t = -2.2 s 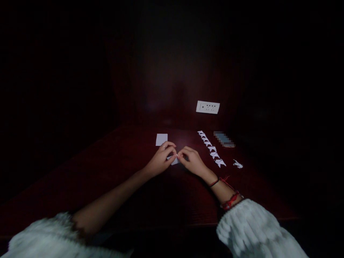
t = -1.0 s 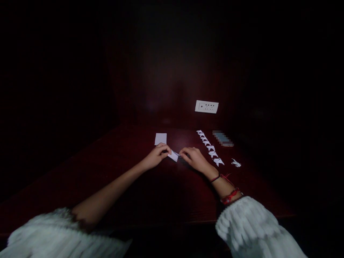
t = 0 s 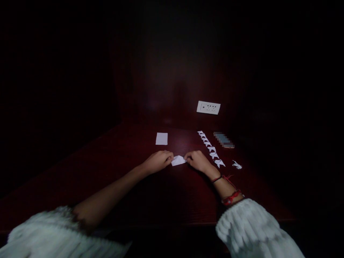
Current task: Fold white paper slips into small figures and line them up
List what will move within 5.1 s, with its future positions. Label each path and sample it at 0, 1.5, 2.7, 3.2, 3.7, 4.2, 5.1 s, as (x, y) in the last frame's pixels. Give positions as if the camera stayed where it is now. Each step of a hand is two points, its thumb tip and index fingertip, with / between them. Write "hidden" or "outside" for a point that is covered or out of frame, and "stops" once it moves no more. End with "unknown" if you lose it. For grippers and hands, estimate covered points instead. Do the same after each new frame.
left hand: (172, 158)/(173, 162) (172, 162)/(171, 163) (165, 162)/(168, 163) (173, 172)/(178, 171) (174, 166)/(171, 152) (175, 165)/(172, 160) (176, 165)/(176, 164)
right hand: (189, 159)/(184, 161) (186, 159)/(184, 161) (187, 164)/(183, 165) (184, 161)/(183, 158) (182, 158)/(183, 151) (185, 158)/(182, 159) (183, 159)/(180, 151)

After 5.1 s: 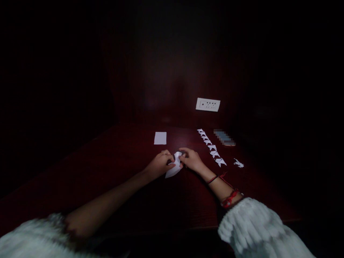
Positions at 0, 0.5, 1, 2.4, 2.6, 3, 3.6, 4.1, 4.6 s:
white paper slip: (175, 165) (175, 165) (176, 166) (176, 169) (177, 170) (177, 169) (176, 172) (175, 166) (178, 162)
left hand: (175, 165)/(174, 164) (174, 165)/(173, 157) (175, 164)/(175, 157) (174, 163)/(176, 160) (174, 163)/(177, 160) (171, 163)/(174, 160) (174, 163)/(175, 165) (171, 160)/(174, 158) (173, 156)/(176, 155)
right hand: (181, 158)/(179, 149) (181, 161)/(177, 150) (182, 161)/(178, 152) (180, 162)/(176, 159) (181, 160)/(176, 160) (183, 160)/(176, 159) (179, 163)/(176, 164) (180, 158)/(176, 157) (180, 154)/(177, 153)

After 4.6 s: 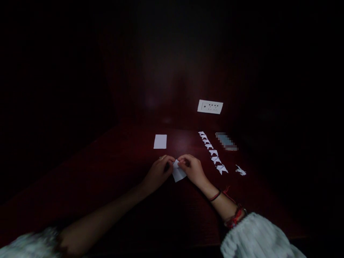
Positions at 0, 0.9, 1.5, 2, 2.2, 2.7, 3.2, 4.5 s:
white paper slip: (178, 171) (190, 164) (193, 165) (194, 165) (194, 164) (194, 163) (193, 165) (191, 168)
left hand: (173, 165)/(176, 163) (188, 157)/(189, 156) (189, 158)/(190, 157) (188, 158)/(190, 158) (188, 158)/(190, 157) (189, 157)/(191, 157) (188, 157)/(190, 156) (189, 159)/(189, 154)
right hand: (181, 163)/(178, 161) (194, 155)/(191, 156) (195, 155)/(192, 156) (194, 156)/(192, 157) (194, 155)/(191, 156) (195, 155)/(191, 155) (194, 154)/(192, 156) (194, 156)/(193, 158)

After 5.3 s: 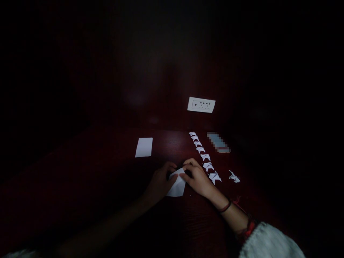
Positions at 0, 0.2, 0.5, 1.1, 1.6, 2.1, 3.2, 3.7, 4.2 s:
white paper slip: (177, 183) (177, 183) (178, 186) (177, 184) (177, 187) (178, 189) (177, 179) stops
left hand: (176, 175)/(177, 167) (177, 174)/(177, 167) (177, 176)/(178, 169) (175, 175)/(177, 172) (173, 179)/(176, 174) (172, 180)/(174, 180) (171, 183)/(174, 166) (173, 182)/(173, 169) (174, 184)/(174, 173)
right hand: (182, 174)/(181, 173) (182, 174)/(181, 174) (183, 171)/(181, 172) (183, 173)/(182, 174) (182, 177)/(180, 171) (183, 179)/(179, 177) (187, 174)/(182, 161) stops

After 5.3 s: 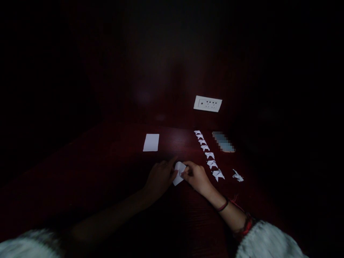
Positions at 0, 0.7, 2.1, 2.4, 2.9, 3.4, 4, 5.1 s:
white paper slip: (179, 173) (180, 173) (179, 173) (179, 173) (178, 175) (179, 168) (180, 164) (179, 161)
left hand: (177, 170)/(178, 158) (175, 172)/(179, 163) (176, 169)/(178, 165) (174, 170)/(179, 164) (173, 170)/(178, 168) (178, 172)/(179, 166) (178, 167)/(180, 165) (177, 166)/(179, 162)
right hand: (185, 174)/(180, 165) (185, 174)/(180, 166) (186, 169)/(181, 165) (187, 171)/(181, 168) (184, 171)/(181, 173) (185, 168)/(184, 163) (187, 167)/(182, 164) (188, 166)/(183, 163)

